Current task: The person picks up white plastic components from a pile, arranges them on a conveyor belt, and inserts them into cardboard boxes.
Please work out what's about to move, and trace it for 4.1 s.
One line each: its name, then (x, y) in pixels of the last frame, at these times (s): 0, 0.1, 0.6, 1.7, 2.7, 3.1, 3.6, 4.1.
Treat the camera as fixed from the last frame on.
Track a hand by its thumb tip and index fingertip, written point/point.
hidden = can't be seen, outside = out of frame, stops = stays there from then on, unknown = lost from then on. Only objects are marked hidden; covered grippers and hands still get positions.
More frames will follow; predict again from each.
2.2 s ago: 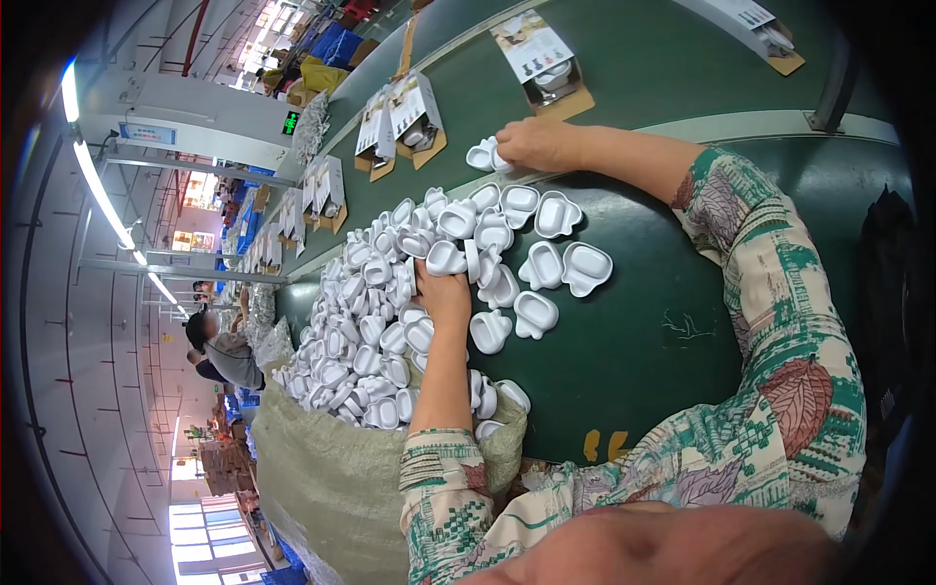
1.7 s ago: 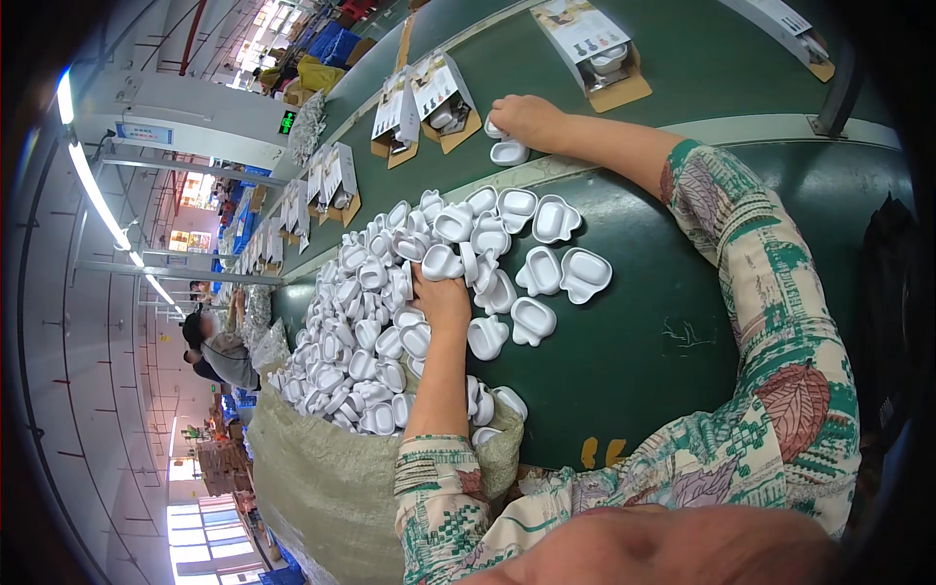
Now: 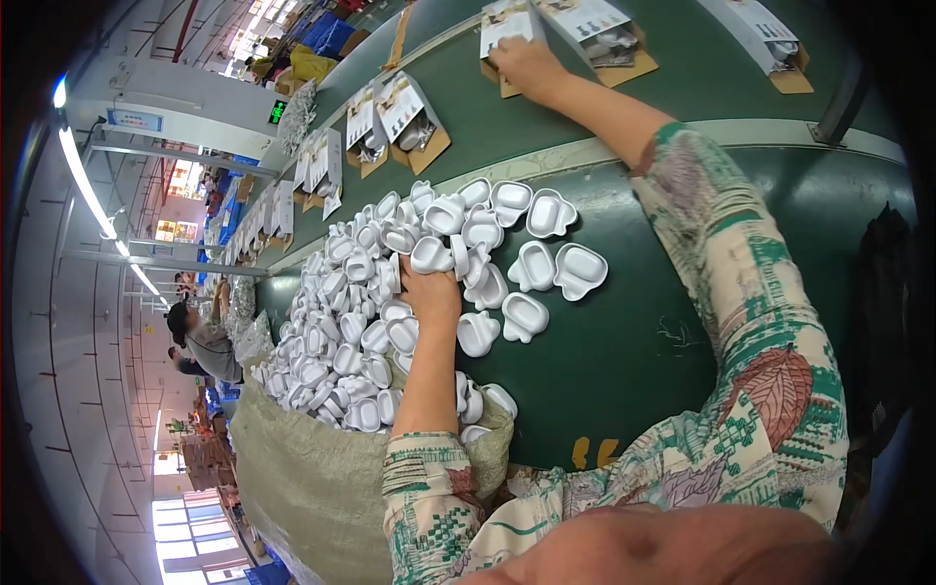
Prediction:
white plastic component: (474, 193) (474, 193) (475, 143) hidden hidden hidden hidden hidden
white plastic component: (510, 200) (510, 200) (510, 200) (510, 200) (511, 162) hidden hidden hidden
white plastic component: (548, 214) (548, 214) (548, 214) (548, 214) (548, 214) (548, 214) (540, 234) (518, 82)
left hand: (449, 261)/(414, 251) (444, 262)/(410, 253) (444, 262)/(408, 251) (450, 263)/(412, 252) (443, 262)/(406, 251) (457, 258)/(411, 247) (442, 255)/(421, 236) (429, 309)/(401, 291)
right hand: (507, 69)/(498, 62) (490, 136)/(478, 136) (492, 146)/(492, 142) (480, 141)/(481, 136) (535, 166)/(532, 160) (536, 66)/(533, 63) (565, 227)/(558, 225) (544, 85)/(536, 82)

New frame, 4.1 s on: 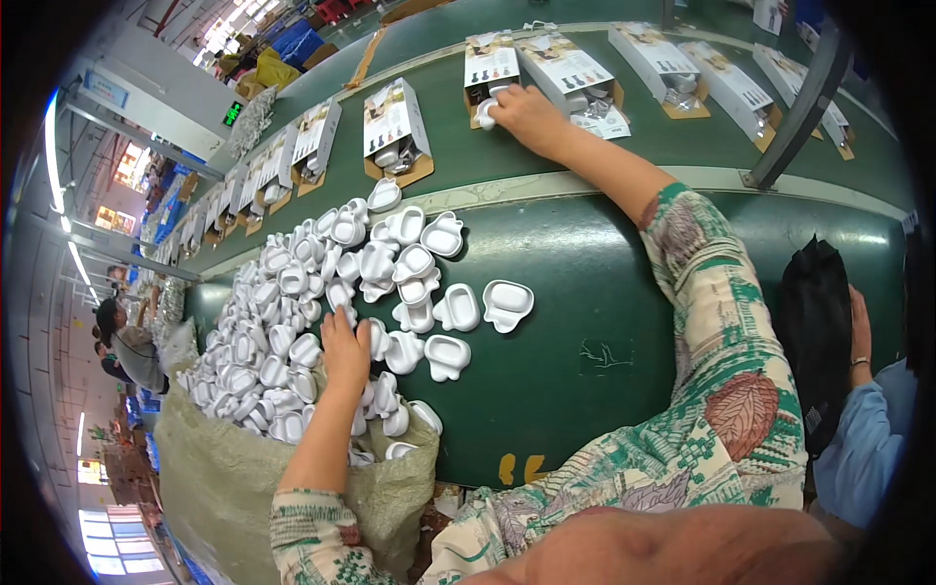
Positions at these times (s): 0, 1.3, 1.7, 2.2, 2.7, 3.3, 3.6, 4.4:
white plastic component: (507, 304) (507, 304) (507, 304) (507, 304) (507, 304) (507, 277) (527, 116) hidden
white plastic component: (385, 195) (385, 195) (385, 195) (491, 136) hidden hidden hidden hidden
white plastic component: (443, 234) (524, 141) hidden hidden hidden hidden hidden hidden
white plastic component: hidden hidden hidden hidden (413, 208) (413, 208) (413, 208) (530, 144)
left hand: (367, 324)/(341, 303) (391, 268)/(370, 255) stops
right hand: (507, 120)/(500, 116) (549, 148)/(544, 141) (530, 162)/(520, 157) (515, 143)/(508, 142) (505, 232)/(507, 212) (540, 291)/(534, 276) (544, 123)/(544, 116) (553, 150)/(550, 147)

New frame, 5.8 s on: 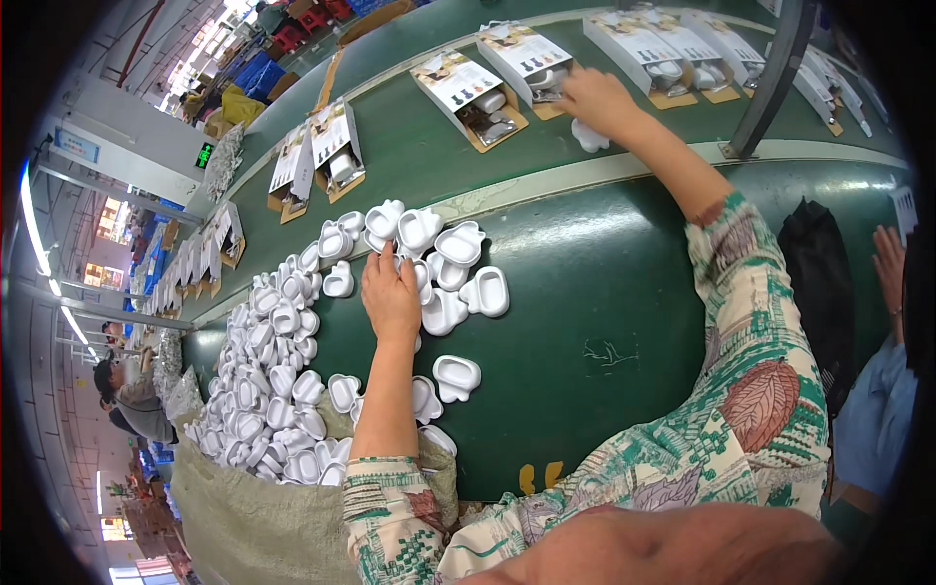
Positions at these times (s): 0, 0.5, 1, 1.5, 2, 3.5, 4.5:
white plastic component: (589, 135) (541, 108) hidden hidden hidden hidden hidden
white plastic component: (459, 243) (459, 243) (459, 243) (465, 111) hidden hidden hidden
right hand: (561, 101)/(566, 92) (549, 118)/(550, 112) (491, 232)/(474, 226) (481, 130)/(472, 130) (503, 90)/(502, 90) (443, 181)/(428, 169) (480, 203)/(470, 200)

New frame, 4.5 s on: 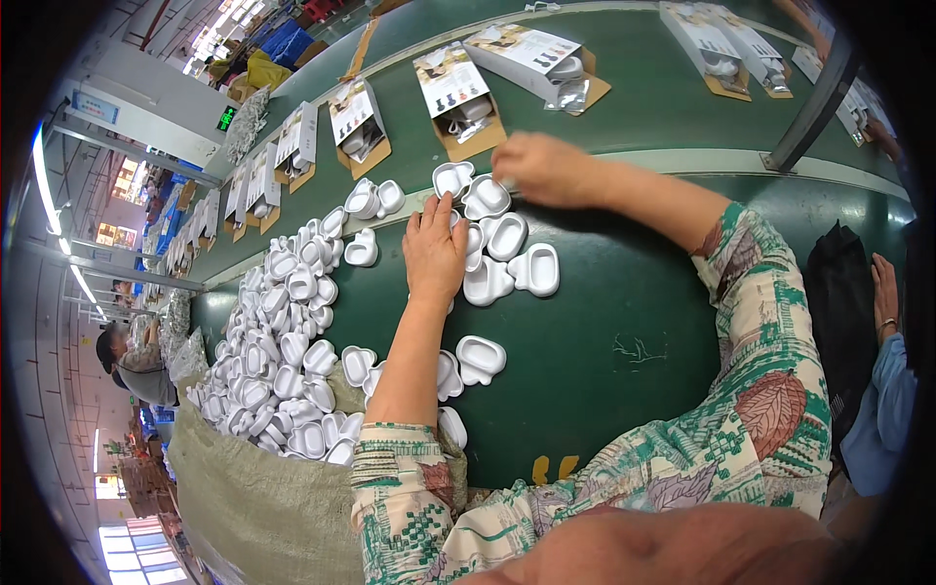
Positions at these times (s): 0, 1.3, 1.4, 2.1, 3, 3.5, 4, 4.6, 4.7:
white plastic component: (453, 180) (487, 130) (498, 104) hidden hidden hidden hidden hidden hidden
white plastic component: (363, 199) (363, 199) (363, 199) (363, 199) (363, 199) (558, 125) hidden hidden hidden
white plastic component: (389, 196) (389, 196) (389, 196) (452, 178) (546, 151) (546, 151) (546, 151) (538, 121) (529, 100)
left hand: (463, 223)/(447, 195) (462, 226)/(440, 195) (464, 222)/(437, 192) (461, 222)/(427, 188) unknown
right hand: (517, 185)/(507, 181) (498, 142)/(495, 137) (510, 112)/(505, 109) (460, 182)/(448, 170) (516, 73)/(516, 68) (578, 142)/(577, 135) (575, 95)/(577, 87) (535, 140)/(535, 128) (525, 114)/(524, 105)

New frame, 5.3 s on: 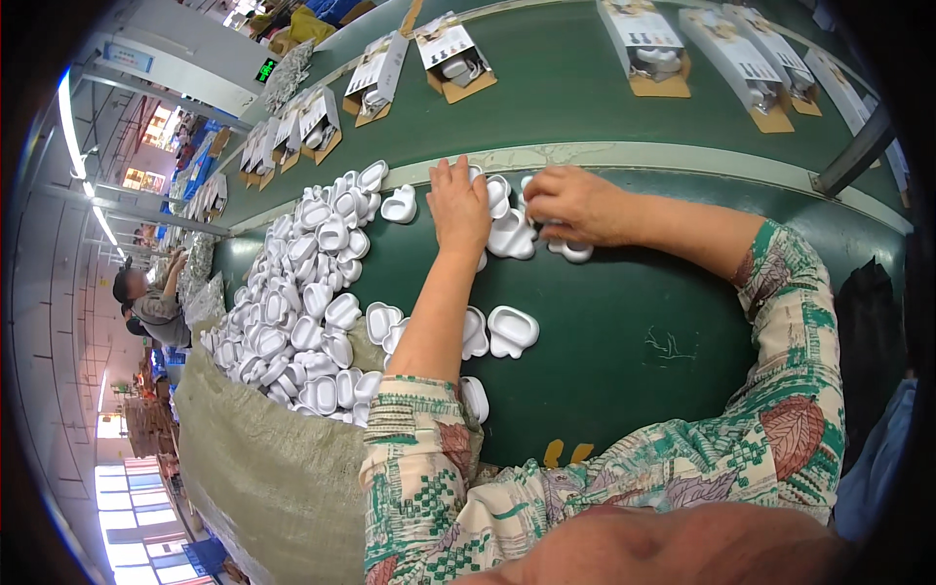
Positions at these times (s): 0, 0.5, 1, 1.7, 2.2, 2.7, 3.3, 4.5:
white plastic component: (572, 246) (572, 246) (572, 246) (572, 246) (557, 62) hidden hidden hidden
white plastic component: (529, 195) (538, 188) (545, 139) hidden hidden hidden hidden hidden
white plastic component: hidden (475, 170) (475, 170) (475, 170) (475, 170) (597, 117) (601, 61) hidden
left hand: (480, 177)/(462, 156) (320, 244)/(296, 240) (402, 228)/(387, 222) (407, 233)/(389, 222) stops
right hand: (550, 237)/(538, 217) (565, 188)/(554, 187) (570, 158)/(571, 151) (583, 204)/(585, 186) (559, 74)/(559, 67) (587, 136)/(585, 124) (585, 61)/(581, 55) (524, 211)/(512, 200)

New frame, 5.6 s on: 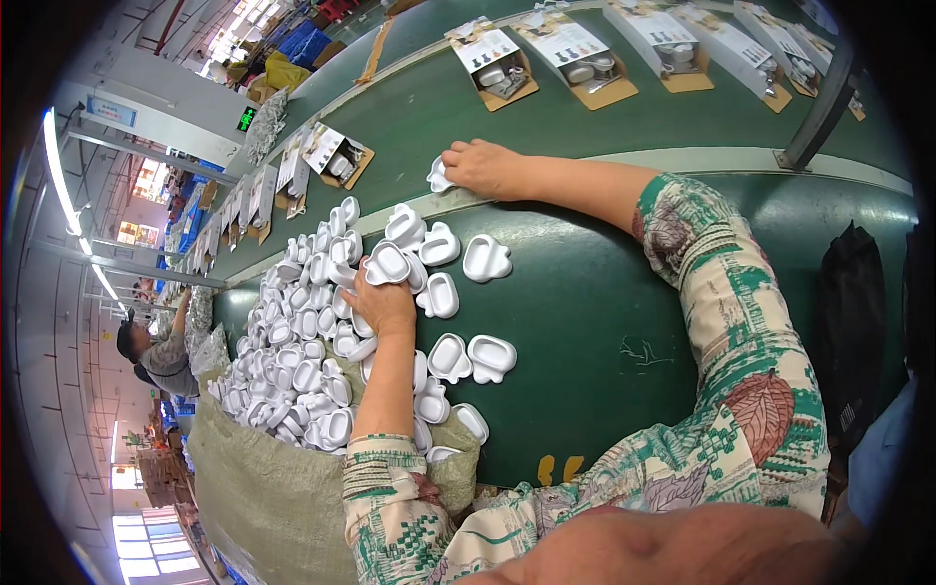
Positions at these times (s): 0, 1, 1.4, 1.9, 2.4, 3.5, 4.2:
white plastic component: (486, 259) (468, 261) (477, 232) (496, 107) hidden hidden hidden
white plastic component: hidden hidden hidden hidden (472, 237) (472, 237) (499, 167)
right hand: (467, 175)/(464, 173) (494, 279)/(488, 267) (490, 245)/(488, 226) (503, 112)/(504, 104) (553, 68)/(548, 61) (503, 123)/(494, 109) (523, 174)/(519, 165)

